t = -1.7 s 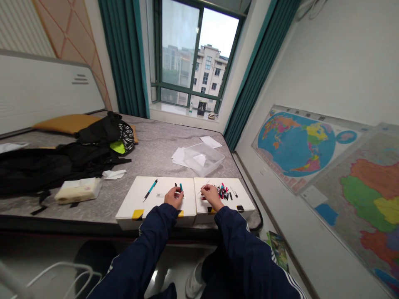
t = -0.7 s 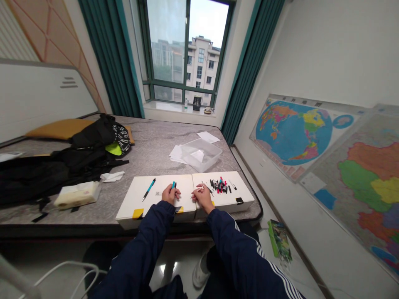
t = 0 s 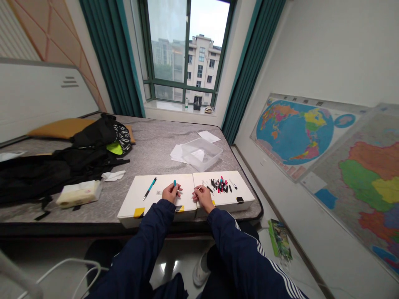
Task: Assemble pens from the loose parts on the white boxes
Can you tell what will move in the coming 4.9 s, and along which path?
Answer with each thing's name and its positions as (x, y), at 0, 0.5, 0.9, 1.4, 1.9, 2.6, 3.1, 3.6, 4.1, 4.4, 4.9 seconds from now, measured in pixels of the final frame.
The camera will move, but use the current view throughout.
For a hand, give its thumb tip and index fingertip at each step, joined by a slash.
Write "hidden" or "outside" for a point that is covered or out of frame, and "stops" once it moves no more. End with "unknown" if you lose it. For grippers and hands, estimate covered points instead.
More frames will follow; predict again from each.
right hand: (195, 189)/(195, 189) (194, 189)/(194, 190) (194, 190)/(194, 190) (194, 189)/(193, 190) (189, 175)/(192, 162) (194, 193)/(194, 196) (202, 186)/(200, 193) (208, 188)/(206, 186) (208, 194)/(208, 193) (209, 196)/(210, 195) (227, 186)/(228, 185)

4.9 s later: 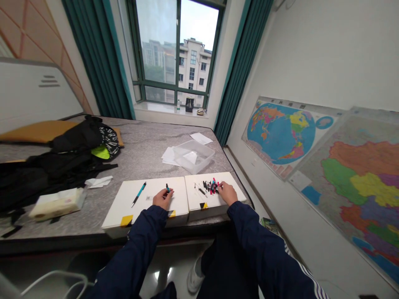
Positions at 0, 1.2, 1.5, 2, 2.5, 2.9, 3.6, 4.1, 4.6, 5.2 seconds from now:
black pen grip section: (166, 194) (168, 188) (168, 188) (169, 189) (170, 188) (172, 190) (174, 192) (174, 192) (173, 193) (174, 195)
right hand: (219, 188)/(220, 187) (207, 196)/(207, 196) (207, 196)/(208, 194) (214, 195)/(215, 195) (215, 196)/(216, 193) (191, 195)/(192, 196) (175, 195)/(178, 197) (176, 194)/(179, 194) (181, 192)/(182, 191) (178, 195)/(179, 194)

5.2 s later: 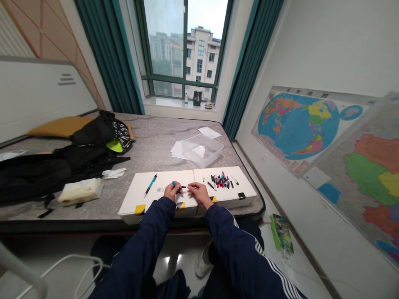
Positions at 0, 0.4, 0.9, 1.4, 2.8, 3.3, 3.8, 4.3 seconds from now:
teal pen barrel: (174, 184) (174, 184) (175, 183) (180, 185) (182, 185) (181, 187) (182, 185) (176, 187)
black pen grip section: (183, 187) (184, 187) (186, 184) (188, 185) (194, 183) (191, 187) stops

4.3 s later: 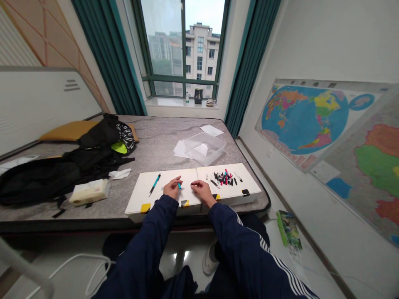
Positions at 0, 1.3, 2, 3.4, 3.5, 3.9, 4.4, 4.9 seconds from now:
teal pen barrel: (180, 186) (180, 179) stops
black pen grip section: (195, 184) (194, 183) (189, 186) (183, 187) stops
left hand: (181, 183)/(182, 182) (181, 185)/(182, 183) (183, 185)/(187, 184) (186, 187)/(189, 187) stops
right hand: (191, 186)/(192, 185) (193, 185)/(194, 182) (191, 184)/(194, 183) (222, 171)/(221, 170) (222, 171)/(221, 171) (225, 174)/(223, 174) (221, 176)/(221, 175) (223, 173)/(222, 174)

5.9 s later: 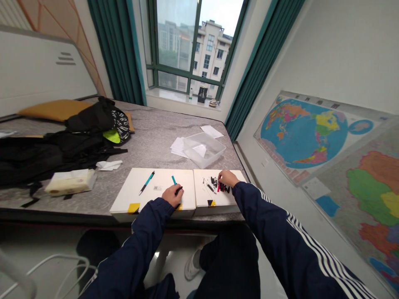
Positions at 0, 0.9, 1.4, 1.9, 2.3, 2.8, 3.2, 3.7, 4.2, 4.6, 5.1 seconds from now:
teal pen barrel: (174, 180) (175, 180) (175, 180) (175, 180) (173, 181) (180, 182) (183, 185) (183, 186) (180, 182) (179, 182) (177, 180)
black pen grip section: (178, 191) (179, 190) (178, 191) (178, 191) (178, 191) (180, 193) (181, 196) (182, 195) (183, 192) (184, 189) (185, 186)
right hand: (221, 181)/(220, 180) (219, 182)/(219, 181) (219, 180)/(218, 180) (218, 178)/(219, 177) (193, 185)/(192, 186) (190, 184)/(191, 185) (188, 178)/(188, 179) (185, 180)/(186, 183) (181, 186)/(186, 187) (185, 188)/(187, 188) (192, 184)/(193, 185)

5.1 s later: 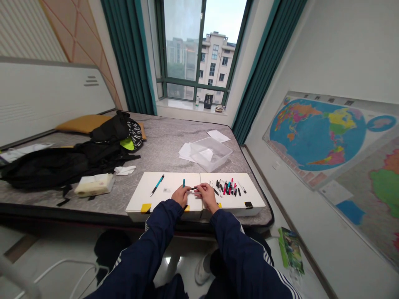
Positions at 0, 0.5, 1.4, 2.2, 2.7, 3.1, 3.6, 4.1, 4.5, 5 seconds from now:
thin pen refill: hidden hidden hidden (214, 190) (209, 190) (197, 201) (194, 198) (192, 194) stops
right hand: (197, 186)/(199, 187) (196, 189)/(196, 185) (209, 182)/(208, 180) unknown

